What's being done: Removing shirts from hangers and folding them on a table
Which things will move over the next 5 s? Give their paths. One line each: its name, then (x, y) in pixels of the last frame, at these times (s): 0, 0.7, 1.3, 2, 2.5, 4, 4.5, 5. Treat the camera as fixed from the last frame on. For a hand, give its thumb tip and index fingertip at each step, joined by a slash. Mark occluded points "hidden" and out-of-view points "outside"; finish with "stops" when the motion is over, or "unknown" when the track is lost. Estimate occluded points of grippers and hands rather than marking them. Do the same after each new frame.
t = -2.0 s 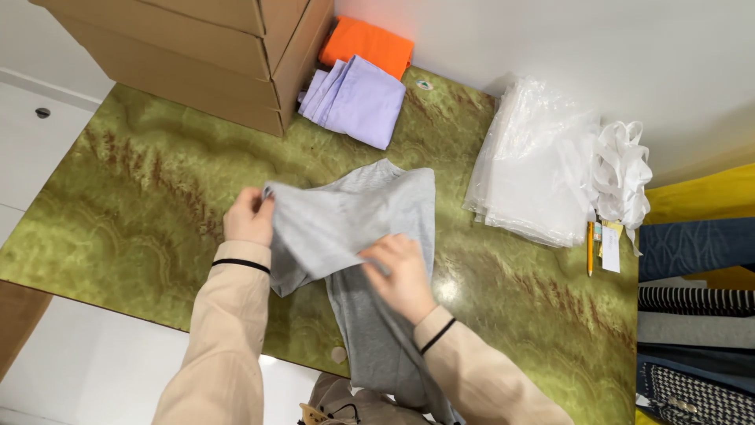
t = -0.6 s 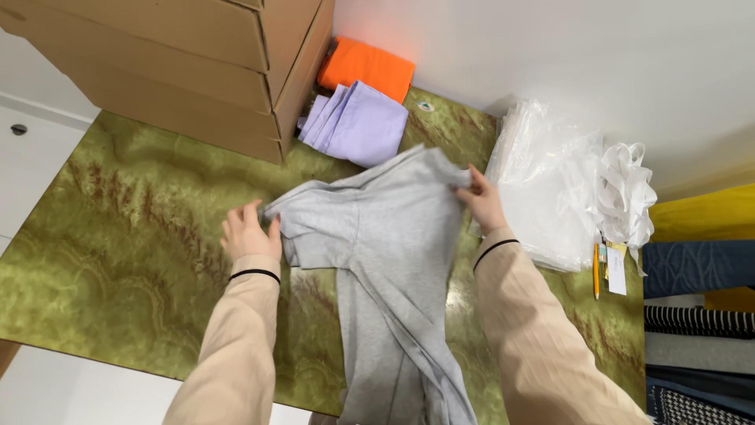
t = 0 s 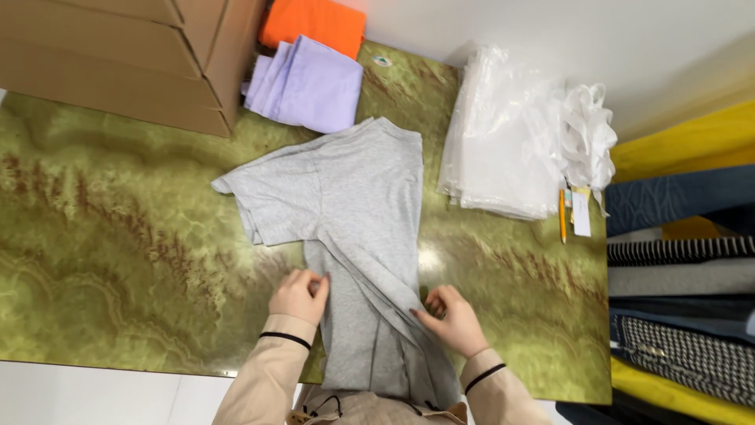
gray T-shirt: (366, 242) (375, 259) (381, 285) (368, 277) (368, 257) (379, 238) (389, 228) (401, 186)
left hand: (326, 280)/(318, 285) (412, 325)/(401, 332) (361, 338)/(357, 336) (304, 328)/(290, 336) (270, 207)/(232, 216) (363, 174)/(342, 161) (372, 147)/(368, 135) (377, 108)/(376, 105)
right hand: (418, 312)/(431, 304) (454, 384)/(465, 372) (468, 417)/(468, 417) (422, 309)/(437, 294) (392, 274)/(418, 246) (404, 179)/(433, 161) (426, 150)/(433, 144) (452, 117)/(461, 104)

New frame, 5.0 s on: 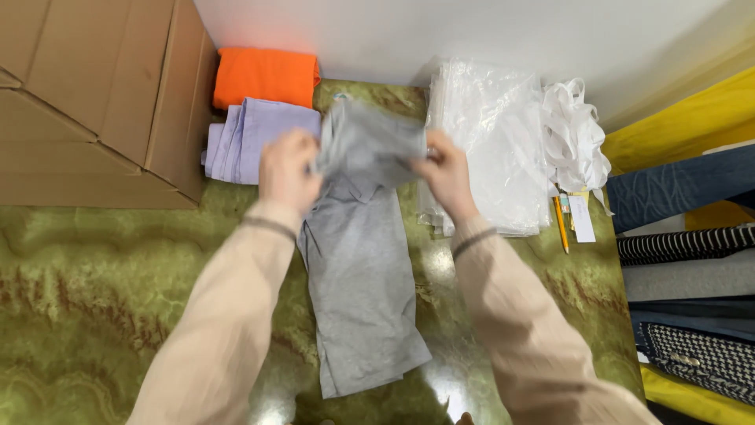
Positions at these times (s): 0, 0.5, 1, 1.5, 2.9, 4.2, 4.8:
gray T-shirt: (363, 242) (363, 283) (367, 287) (369, 278) (372, 308) (353, 296) (337, 276)
left hand: (324, 167)/(321, 167) (315, 276)/(322, 262) (329, 207)/(339, 189) (332, 224)/(334, 203) (338, 296)/(341, 290) (320, 284)/(295, 272) (306, 276)/(283, 269)
right hand: (404, 163)/(409, 149) (409, 242)/(400, 230) (372, 217)/(367, 187) (389, 213)/(386, 202) (395, 292)/(393, 275) (379, 290)/(405, 263) (366, 276)/(384, 263)

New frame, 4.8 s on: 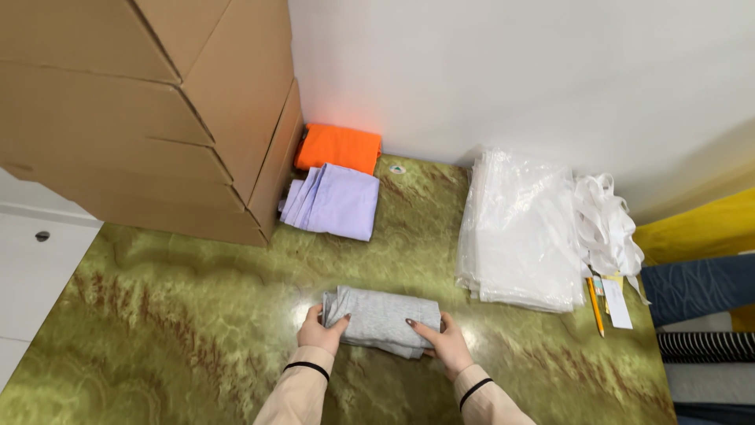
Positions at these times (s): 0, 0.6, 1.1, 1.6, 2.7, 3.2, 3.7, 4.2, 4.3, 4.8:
gray T-shirt: (381, 319) (357, 130) (354, 124) (359, 132) stops
left hand: (350, 317)/(328, 308) (325, 125)/(301, 116) (332, 146)/(325, 120) (338, 162)/(325, 146) outside unknown
right hand: (410, 320)/(424, 313) (381, 127)/(400, 130) (373, 144)/(389, 113) (409, 189)/(411, 169) outside unknown

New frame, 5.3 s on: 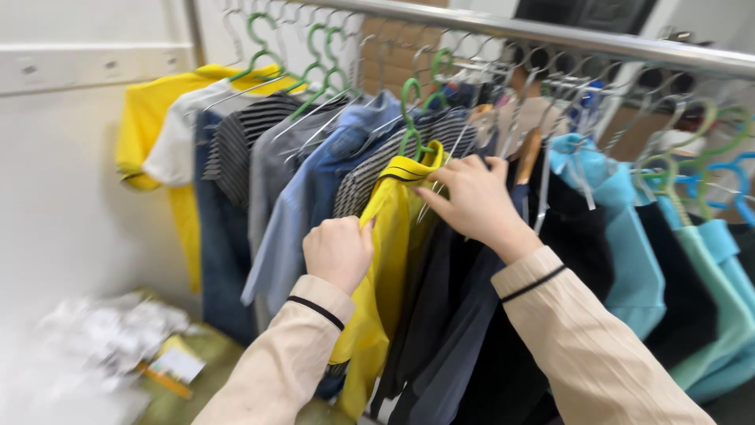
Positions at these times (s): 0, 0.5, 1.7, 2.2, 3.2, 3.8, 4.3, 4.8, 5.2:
yellow polo shirt with black trim: (383, 272) (356, 350) outside outside outside outside outside (357, 400) (362, 365)
green plastic hanger: (410, 151) (370, 285) hidden hidden outside outside (442, 377) (414, 199) (456, 160)
left hand: (369, 226)/(355, 237) (341, 389)/(327, 406) outside outside outside outside outside (337, 361)/(333, 363) (348, 333)/(344, 336)
right hand: (418, 193)/(430, 187) (346, 275)/(370, 267) unknown

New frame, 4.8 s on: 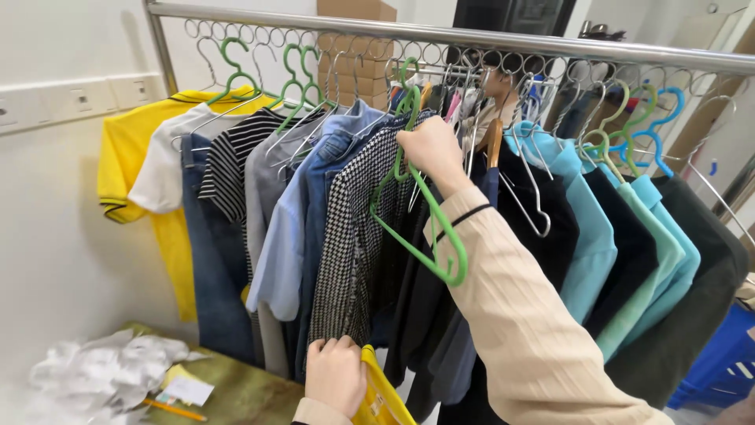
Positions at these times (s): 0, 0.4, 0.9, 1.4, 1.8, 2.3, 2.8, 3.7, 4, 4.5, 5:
yellow polo shirt with black trim: (380, 396) (377, 359) (374, 345) (367, 346) (372, 389) (360, 402) outside outside outside outside hidden
green plastic hanger: (413, 201) (443, 163) (423, 131) (417, 142) (395, 147) (378, 194) (378, 194) (378, 194) hidden hidden hidden
left hand: (361, 360)/(356, 363) (364, 333)/(360, 338) (363, 327)/(358, 332) (356, 331)/(352, 334) (352, 328)/(343, 332) (337, 336)/(332, 340) (306, 389)/(303, 402) outside outside unknown
right hand: (407, 139)/(409, 159) (426, 110)/(435, 116) (412, 78)/(433, 84) (427, 100)/(431, 101) (405, 101)/(440, 111) outside/(396, 367) (443, 423)/(441, 424) outside outside outside outside

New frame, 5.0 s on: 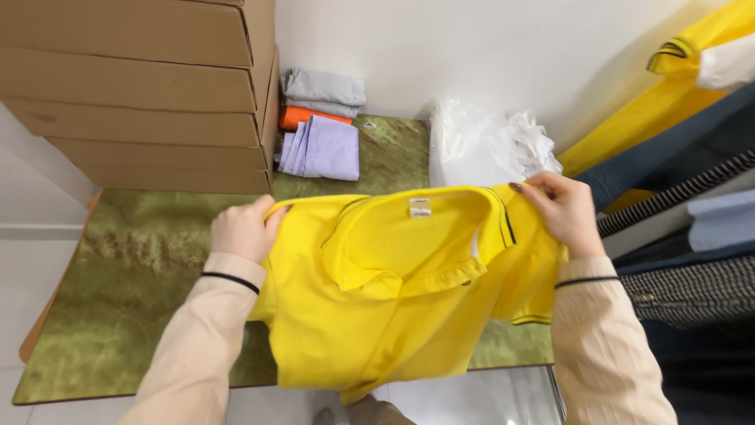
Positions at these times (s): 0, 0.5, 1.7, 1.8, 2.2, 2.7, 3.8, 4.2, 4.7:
yellow polo shirt with black trim: (395, 295) (367, 265) (356, 276) (356, 276) (357, 266) (285, 249) (314, 271) (363, 242) (402, 214)
left hand: (282, 210)/(272, 215) (287, 199)/(276, 198) (263, 247)/(250, 224) (260, 251)/(246, 229) (245, 252)/(233, 234) (232, 253)/(224, 241) (238, 262)/(228, 251) (303, 211)/(295, 199) (352, 176)/(344, 158)
right hand: (520, 185)/(522, 185) (423, 170)/(424, 170) (444, 229)/(455, 230) (446, 229)/(456, 231) (470, 196)/(478, 200) (278, 189)/(289, 187) (344, 209)/(350, 208) (414, 175)/(420, 175) (445, 146)/(459, 146)

